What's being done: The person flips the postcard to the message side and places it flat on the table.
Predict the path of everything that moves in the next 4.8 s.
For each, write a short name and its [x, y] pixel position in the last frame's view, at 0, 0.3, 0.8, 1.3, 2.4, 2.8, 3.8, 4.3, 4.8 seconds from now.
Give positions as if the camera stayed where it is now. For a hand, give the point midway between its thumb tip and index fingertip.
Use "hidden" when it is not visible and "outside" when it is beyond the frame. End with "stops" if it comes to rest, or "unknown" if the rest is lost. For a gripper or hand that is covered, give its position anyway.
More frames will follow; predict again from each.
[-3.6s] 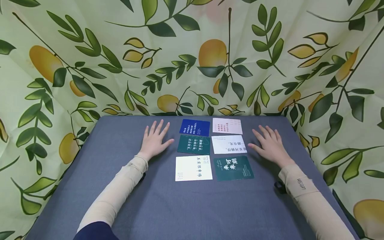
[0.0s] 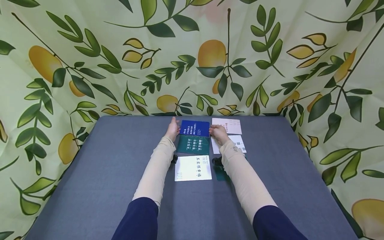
blue postcard with white back: [194, 128] [194, 128] [193, 122] [193, 119] [192, 121] [192, 126] stops
left hand: [178, 119] [178, 118] [177, 115] [176, 112] [181, 124] [181, 128] [180, 131] stops
right hand: [213, 129] [212, 129] [212, 123] [209, 119] [206, 122] [206, 127] [205, 132] stops

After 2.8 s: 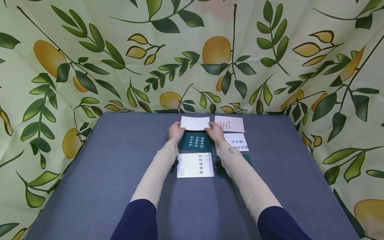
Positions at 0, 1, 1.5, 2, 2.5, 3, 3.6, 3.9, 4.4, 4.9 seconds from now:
left hand: [183, 126] [183, 128] [184, 129] [184, 129] [182, 127] [182, 128] [183, 137] stops
right hand: [209, 125] [208, 130] [209, 129] [209, 129] [209, 125] [207, 126] [214, 136] [213, 142] stops

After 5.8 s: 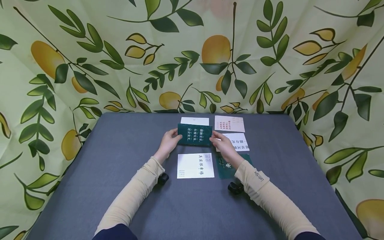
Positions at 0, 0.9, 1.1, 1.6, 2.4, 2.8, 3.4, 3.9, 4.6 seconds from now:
left hand: [181, 132] [181, 131] [181, 131] [183, 134] [182, 137] [182, 142] [182, 145] stops
right hand: [213, 135] [213, 132] [214, 131] [214, 131] [211, 137] [211, 143] [211, 149] [210, 150] [209, 146]

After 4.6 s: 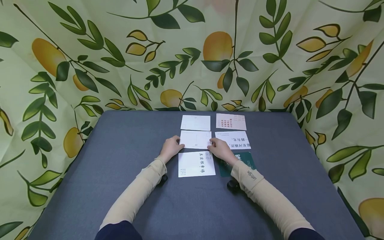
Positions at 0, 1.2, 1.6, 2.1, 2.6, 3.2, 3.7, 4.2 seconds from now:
white postcard with green calligraphy: [196, 164] [195, 164] [195, 163] [197, 156] [197, 152] stops
left hand: [183, 144] [181, 157] [180, 156] [180, 152] [181, 150] stops
right hand: [210, 144] [214, 155] [216, 155] [217, 153] [217, 151] [216, 151] [218, 148] [217, 151]

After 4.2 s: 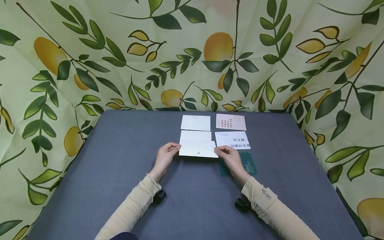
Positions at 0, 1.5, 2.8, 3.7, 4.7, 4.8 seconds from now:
white postcard with green calligraphy: [198, 149] [194, 160] [195, 161] [190, 159] stops
left hand: [182, 148] [181, 158] [182, 158] [213, 154] [216, 152] [215, 152]
right hand: [217, 151] [211, 162] [212, 158] [244, 151] [254, 157] [254, 157]

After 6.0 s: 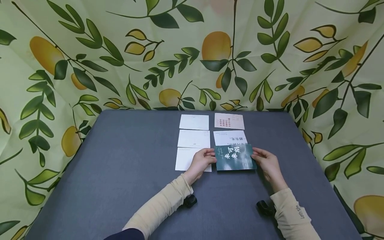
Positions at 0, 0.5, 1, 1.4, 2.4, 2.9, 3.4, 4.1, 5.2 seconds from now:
left hand: [218, 156] [217, 157] [217, 153] [217, 151] [220, 154] [221, 162] [219, 168] [219, 166] [223, 135]
right hand: [256, 153] [254, 150] [255, 148] [256, 148] [255, 154] [254, 159] [253, 162] [254, 164] [257, 140]

